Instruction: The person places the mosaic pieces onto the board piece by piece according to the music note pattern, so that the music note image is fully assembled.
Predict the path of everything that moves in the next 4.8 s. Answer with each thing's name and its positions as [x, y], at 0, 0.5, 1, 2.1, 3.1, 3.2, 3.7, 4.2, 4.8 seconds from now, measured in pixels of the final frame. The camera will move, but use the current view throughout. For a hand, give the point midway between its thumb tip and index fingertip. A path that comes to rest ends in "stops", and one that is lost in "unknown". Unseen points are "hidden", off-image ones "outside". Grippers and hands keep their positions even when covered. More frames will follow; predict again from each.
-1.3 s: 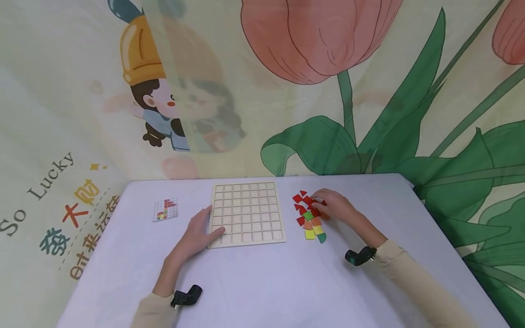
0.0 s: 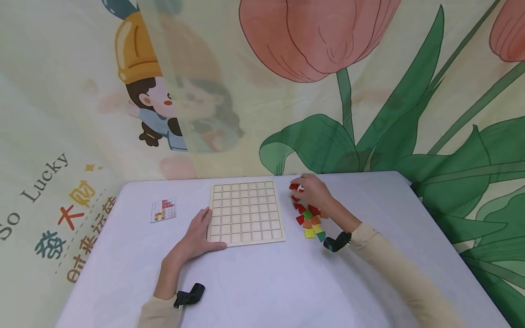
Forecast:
red square tile: [294, 187] [252, 184] [244, 185] stops
right hand: [290, 189] [249, 187] [241, 186] [241, 189] [247, 240] [256, 251] [291, 257] [324, 222] [333, 215]

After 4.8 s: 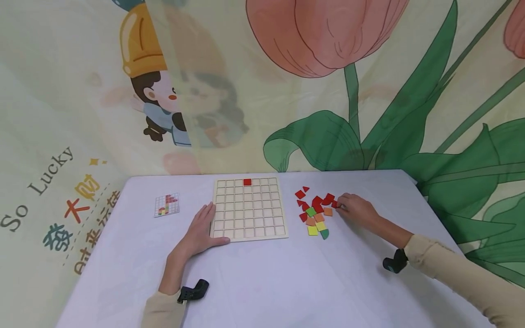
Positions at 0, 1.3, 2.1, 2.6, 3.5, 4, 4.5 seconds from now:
red square tile: [336, 204] [271, 187] [265, 196] stops
red square tile: [330, 198] [330, 198] [330, 198] [330, 198] [329, 196] [332, 193] [285, 190]
right hand: [337, 213] [270, 191] [264, 200] [281, 209] [331, 203] [332, 197] [285, 193]

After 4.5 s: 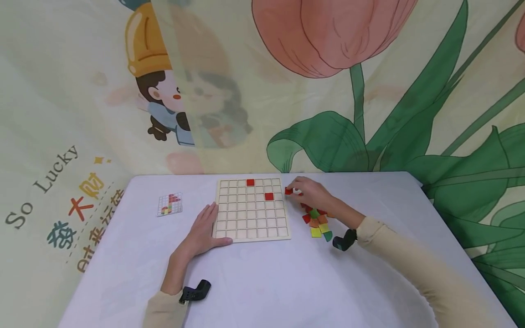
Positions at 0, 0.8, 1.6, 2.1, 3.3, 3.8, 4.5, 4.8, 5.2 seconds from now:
red square tile: [289, 191] [252, 198] stops
dark green quarter-circle tile: [328, 236] hidden hidden hidden [328, 235] [328, 237] [326, 242] [324, 245] [322, 245]
right hand: [288, 194] [250, 200] [253, 219] [291, 248] [328, 247] [329, 249] [325, 251] stops

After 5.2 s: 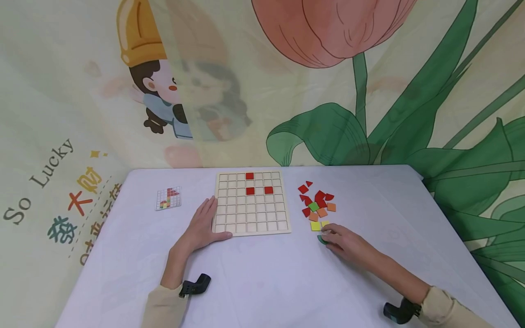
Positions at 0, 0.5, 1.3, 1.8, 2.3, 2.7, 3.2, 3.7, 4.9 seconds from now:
dark green quarter-circle tile: [322, 240] [302, 225] [231, 227] stops
yellow square tile: [326, 224] [326, 224] [326, 224] [326, 224] [326, 224] [326, 224] [326, 226] [320, 218] [242, 219]
right hand: [323, 246] [300, 231] [228, 233] [243, 238] [291, 259] [313, 245] [325, 233] [321, 226] [240, 223]

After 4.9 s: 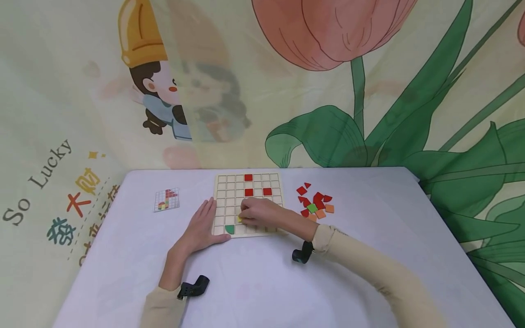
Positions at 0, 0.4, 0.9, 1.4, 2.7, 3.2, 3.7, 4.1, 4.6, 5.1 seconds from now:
light green square tile: [313, 209] [313, 209] [313, 209] [313, 209] [313, 209] [313, 209] [310, 206] [310, 206] [296, 208] [251, 209]
right hand: [240, 222] [236, 224] [237, 230] [263, 261] [310, 236] [315, 216] [312, 213] [312, 214] [294, 211] [249, 213]

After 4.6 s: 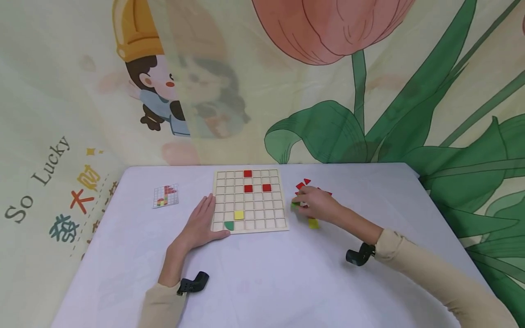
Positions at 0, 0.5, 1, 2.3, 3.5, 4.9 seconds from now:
light green square tile: [295, 204] [250, 206] stops
right hand: [293, 208] [249, 209] [247, 211] [305, 234] [308, 197] [291, 192]

